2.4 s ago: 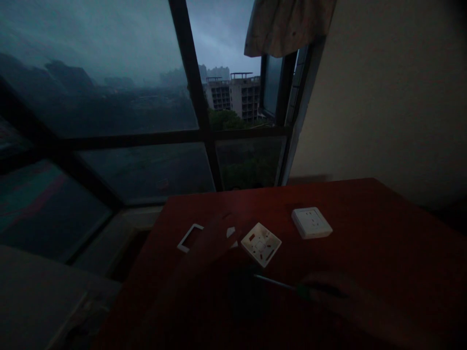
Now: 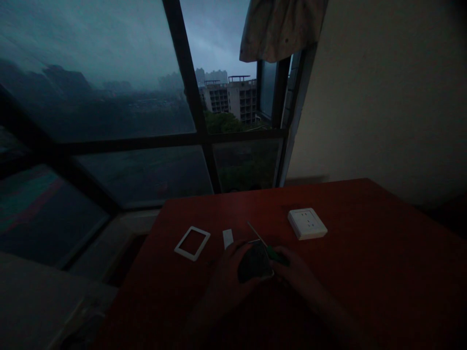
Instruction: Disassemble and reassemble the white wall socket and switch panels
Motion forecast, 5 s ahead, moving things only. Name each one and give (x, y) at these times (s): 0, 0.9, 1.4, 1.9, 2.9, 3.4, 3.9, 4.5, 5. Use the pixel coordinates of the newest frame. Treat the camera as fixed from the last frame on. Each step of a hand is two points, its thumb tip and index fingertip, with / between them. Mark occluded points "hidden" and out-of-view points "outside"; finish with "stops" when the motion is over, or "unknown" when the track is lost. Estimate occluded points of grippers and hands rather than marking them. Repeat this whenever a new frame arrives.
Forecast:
white square switch back box: (257, 260) (259, 264) (258, 264) (258, 264) (255, 265) (255, 265) (255, 265) (259, 268) (259, 269)
left hand: (258, 280)/(254, 246) (261, 286)/(253, 247) (261, 287)/(254, 248) (260, 285)/(254, 248) (207, 266)/(214, 261) (208, 266)/(217, 264) (216, 258)/(220, 260) (261, 253)/(267, 250) (264, 257)/(269, 255)
right hand: (268, 260)/(268, 259) (268, 260)/(270, 256) (268, 261)/(269, 256) (267, 263)/(269, 255) (275, 252)/(275, 254) stops

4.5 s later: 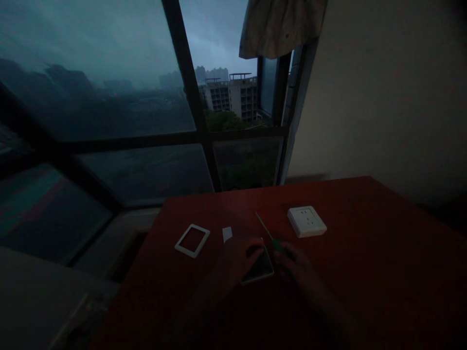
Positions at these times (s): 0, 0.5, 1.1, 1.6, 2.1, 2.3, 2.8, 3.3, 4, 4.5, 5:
green-handled screwdriver: (276, 244) (275, 244) (287, 232) (289, 233) (284, 236) (282, 237) (282, 237) (279, 237) (275, 234) (271, 233) (269, 236)
left hand: (260, 250)/(267, 247) (263, 254)/(269, 252) (262, 278)/(257, 244) (262, 282)/(257, 247) (265, 281)/(259, 247) stops
right hand: (274, 251)/(272, 252) (274, 251)/(271, 252) (306, 246)/(291, 230) (294, 225)/(294, 222) (286, 227)/(285, 224) (286, 227)/(285, 224) (285, 226)/(284, 224) (279, 228)/(283, 225) (275, 226)/(278, 219) (275, 224)/(270, 222) (267, 223)/(273, 219)

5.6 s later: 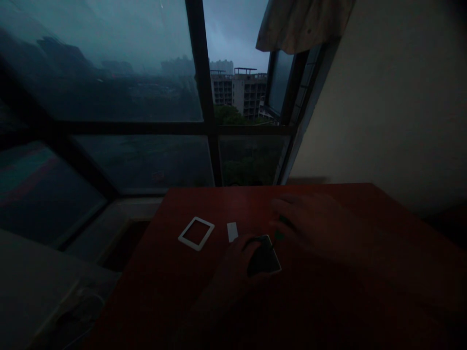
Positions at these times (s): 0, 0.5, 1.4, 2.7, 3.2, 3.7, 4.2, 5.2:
right hand: (278, 222)/(279, 220) (279, 221)/(282, 220) (287, 225)/(279, 219) (278, 216)/(278, 212) (282, 229)/(275, 222) (278, 222)/(276, 219) (276, 213)/(284, 215) (276, 220)/(288, 223)

